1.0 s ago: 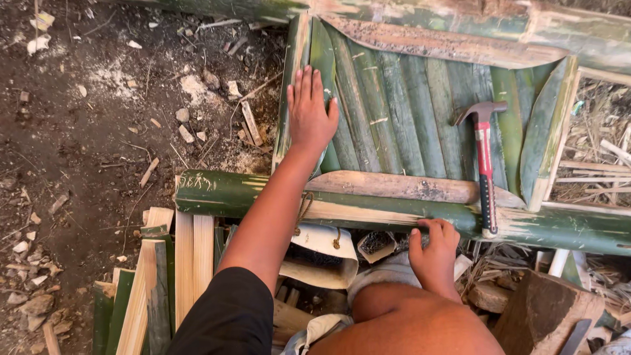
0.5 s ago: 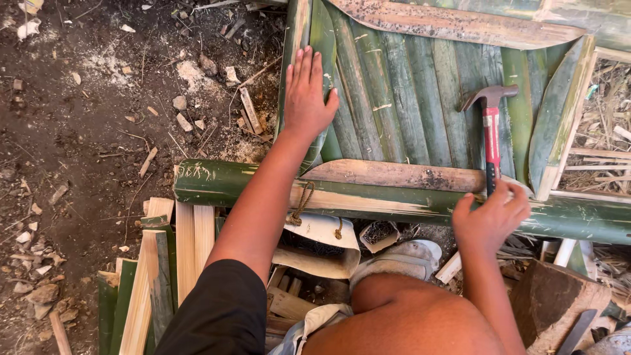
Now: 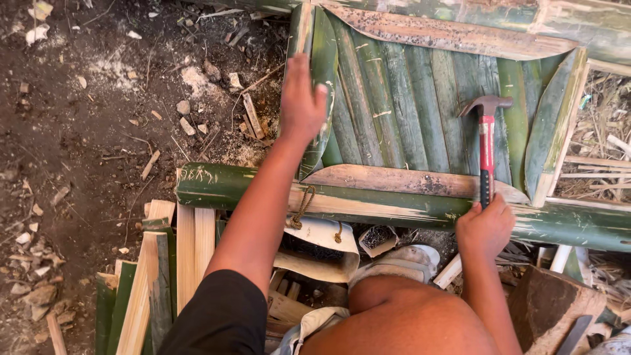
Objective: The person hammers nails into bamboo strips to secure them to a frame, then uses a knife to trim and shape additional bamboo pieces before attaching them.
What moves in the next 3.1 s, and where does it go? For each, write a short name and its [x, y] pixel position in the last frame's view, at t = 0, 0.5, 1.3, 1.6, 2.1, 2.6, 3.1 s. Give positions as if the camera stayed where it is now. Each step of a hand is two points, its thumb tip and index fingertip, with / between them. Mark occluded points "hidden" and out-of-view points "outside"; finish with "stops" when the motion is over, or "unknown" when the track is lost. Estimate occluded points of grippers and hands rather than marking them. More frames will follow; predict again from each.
claw hammer with red and black handle: [486, 151] [404, 179] [403, 183] [404, 183] [405, 183] [409, 181] [375, 145]
leaf-shaped green bamboo strip: [325, 81] [321, 76] [325, 85] [328, 86] [335, 90] stops
left hand: [318, 85]/[299, 51] [331, 124]/[313, 86] [327, 116]/[315, 83] [323, 115]/[315, 81] [327, 113]/[321, 82] [316, 136]/[306, 113] [328, 170]/[310, 151]
right hand: [475, 206]/[493, 200] [403, 231]/[406, 232] [401, 229]/[409, 230] [401, 228]/[411, 228] [401, 227]/[412, 227] [408, 226]/[419, 223] [367, 143]/[376, 112]

